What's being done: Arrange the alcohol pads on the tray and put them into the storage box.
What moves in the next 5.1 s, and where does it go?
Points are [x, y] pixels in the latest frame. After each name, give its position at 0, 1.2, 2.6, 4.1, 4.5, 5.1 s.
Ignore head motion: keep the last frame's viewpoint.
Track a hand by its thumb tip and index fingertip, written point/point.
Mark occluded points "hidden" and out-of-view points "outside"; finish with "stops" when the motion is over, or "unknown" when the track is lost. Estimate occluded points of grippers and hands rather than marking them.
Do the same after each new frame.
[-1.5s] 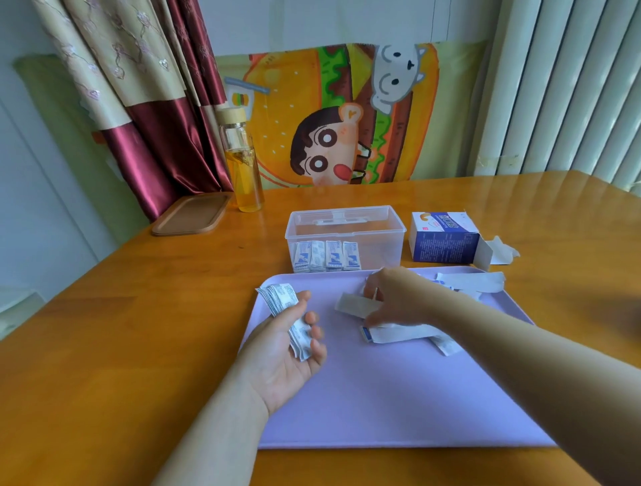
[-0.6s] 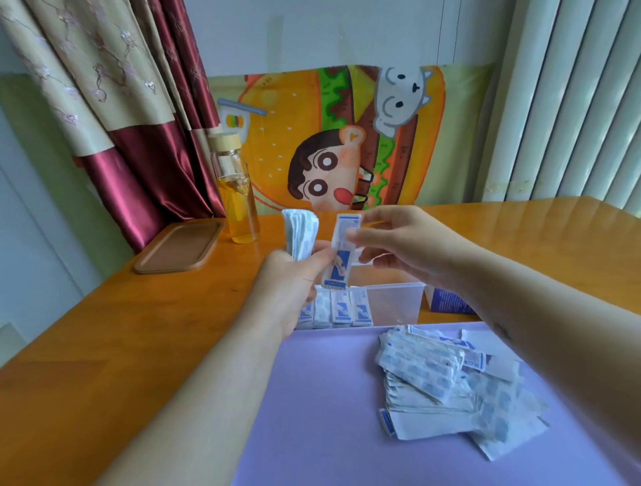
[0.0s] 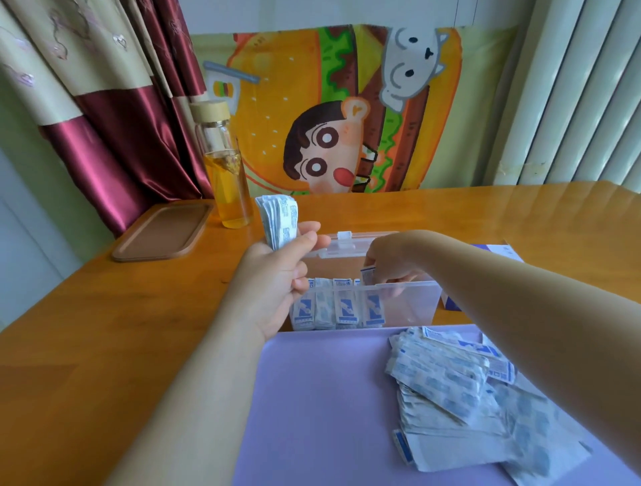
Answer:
stack of white alcohol pads: [280, 233] [366, 363] [397, 396] hidden [396, 307] [388, 308]
left hand: [315, 232]/[321, 226] [415, 361]/[423, 370] [426, 366]/[440, 374] [372, 305]/[361, 303] [372, 303]/[362, 298] [372, 300]/[361, 297]
right hand: [375, 280]/[373, 276] [375, 319]/[359, 318] [393, 394]/[354, 282] unknown

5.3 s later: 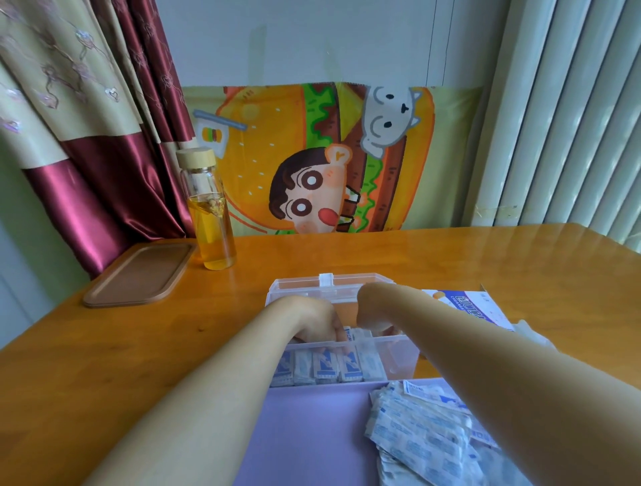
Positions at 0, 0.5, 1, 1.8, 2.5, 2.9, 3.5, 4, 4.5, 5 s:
bunch of pale patterned alcohol pads: [418, 436] [418, 436] [402, 430] outside outside outside outside outside outside outside
left hand: [341, 344]/[345, 346] [367, 381]/[387, 374] [408, 470]/[400, 396] outside outside outside outside/[278, 485] outside outside outside
right hand: [363, 315]/[365, 312] [434, 414]/[427, 398] [421, 482]/[429, 429] outside outside outside outside/[339, 440] [376, 458]/outside outside/[353, 477] outside/[352, 485]

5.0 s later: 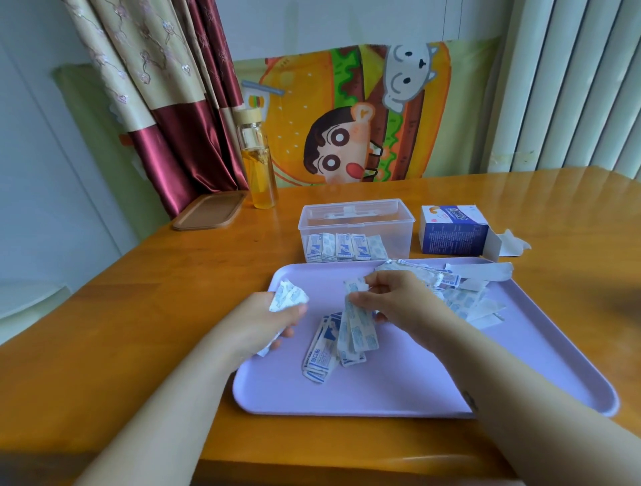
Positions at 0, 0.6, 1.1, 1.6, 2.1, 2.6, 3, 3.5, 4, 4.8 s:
bunch of pale patterned alcohol pads: [359, 316] [346, 310] [349, 316] [348, 288] [352, 190] [355, 158] [345, 160] [361, 208] [378, 252] [378, 252]
left hand: [305, 300]/[303, 308] [346, 286]/[368, 288] [372, 296]/[383, 294] [378, 281]/[388, 281] [358, 187]/[369, 193] [360, 157]/[360, 173] [350, 161]/[356, 166] [358, 209]/[356, 206] [367, 234]/[371, 238] [361, 229]/[359, 233]
right hand: [345, 293]/[354, 288] [347, 285]/[355, 270] [346, 377]/[331, 251] [344, 297]/[326, 237] [359, 173]/[343, 159] [355, 155]/[348, 138] [346, 156]/[342, 149] [368, 194]/[365, 195] [372, 226]/[374, 231] [379, 220]/[377, 224]

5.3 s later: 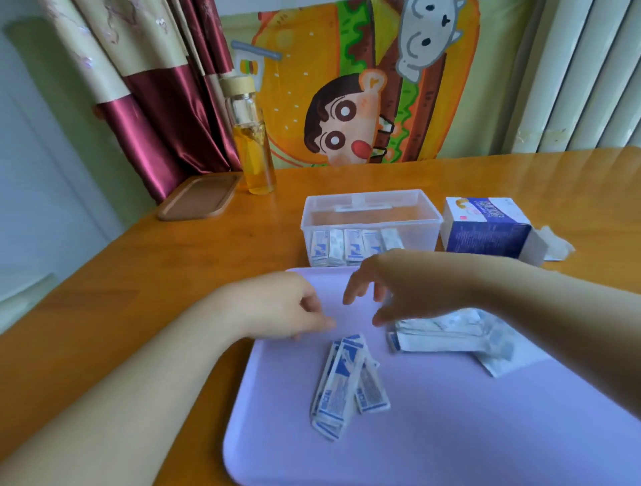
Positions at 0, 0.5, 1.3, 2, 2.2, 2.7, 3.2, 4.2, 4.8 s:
small stack of blue-printed alcohol pads: [346, 386] [342, 365] [354, 332] [344, 315] [314, 327] [313, 315] [329, 312] [301, 316] [318, 309]
thin bunch of pale patterned alcohol pads: hidden hidden hidden hidden [434, 305] [429, 287] [376, 298] [349, 331] [349, 331]
left hand: [338, 322]/[319, 328] [352, 407]/[328, 382] [351, 353]/[352, 329] [366, 340]/[379, 354] [346, 311]/[357, 293] [322, 299]/[326, 295] [369, 303]/[369, 298] [327, 305]/[331, 294] [332, 289]/[347, 290]
right hand: [369, 321]/[338, 305] [367, 393]/[347, 356] [377, 356]/[364, 340] [362, 338]/[347, 334] [406, 274]/[403, 256] [427, 290]/[434, 290] [378, 307]/[389, 315] [319, 291]/[315, 273] [323, 361]/[304, 262]

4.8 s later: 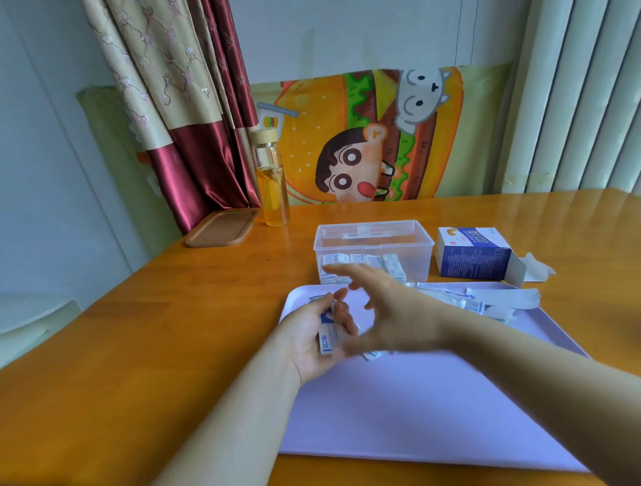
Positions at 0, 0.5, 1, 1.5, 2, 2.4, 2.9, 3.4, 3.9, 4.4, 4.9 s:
small stack of blue-printed alcohol pads: [327, 326] [355, 294] [361, 196] [367, 200] [375, 190] [375, 190] [384, 187] [408, 255] [413, 276] [411, 276] [413, 268]
left hand: [339, 294]/[352, 294] [379, 301]/[384, 304] [373, 193]/[381, 206] [382, 193]/[389, 204] [391, 179]/[398, 198] [390, 180]/[402, 190] [397, 168]/[410, 180] [398, 233]/[409, 244] [396, 250]/[397, 259] [397, 251]/[400, 257] [377, 245]/[390, 249]
right hand: [332, 345]/[318, 268] [351, 305]/[333, 246] [372, 170]/[356, 164] [381, 177]/[387, 174] [378, 166]/[379, 165] [381, 169]/[372, 157] [388, 166]/[387, 162] [402, 234]/[396, 225] [400, 242]/[394, 239] [401, 238]/[397, 235] [434, 270]/[432, 274]

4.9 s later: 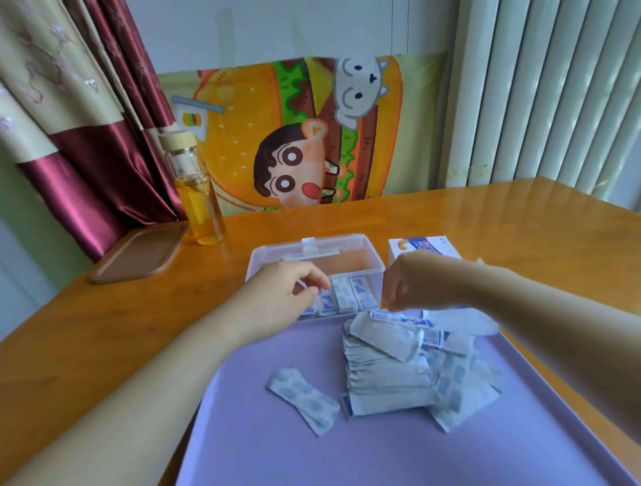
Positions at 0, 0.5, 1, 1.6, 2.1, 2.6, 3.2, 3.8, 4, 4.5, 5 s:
thin bunch of pale patterned alcohol pads: [303, 400] [313, 397] [292, 404] [278, 429] [293, 388] [283, 389] [281, 417] [244, 379] [235, 376] [228, 400] [233, 400]
single blue-printed alcohol pad: [401, 319] [402, 309] [400, 364] [390, 433] [390, 433] [390, 433] [390, 433] [389, 430] [388, 431] [339, 431] [274, 433]
bunch of white-backed blue alcohol pads: [386, 337] [386, 337] [387, 335] [388, 332] [355, 347] [331, 387] [328, 453] [279, 462] stops
left hand: [319, 282]/[335, 287] [309, 412]/[323, 379] [308, 421]/[308, 387] [298, 444]/[284, 429] [304, 348]/[318, 358] [325, 372]/[335, 366] [336, 405]/[338, 399] [280, 400]/[260, 375] [255, 392]/[246, 391] [250, 369]/[262, 367] [251, 368]/[260, 371]
right hand: [387, 302]/[386, 304] [399, 336]/[405, 316] [376, 339]/[390, 350] [397, 336]/[399, 327] [357, 350]/[351, 359] [333, 382]/[320, 398] [346, 363]/[316, 345] [366, 408]/[360, 396] [357, 422]/[359, 393] [336, 387]/[364, 402] [374, 328]/[373, 311]

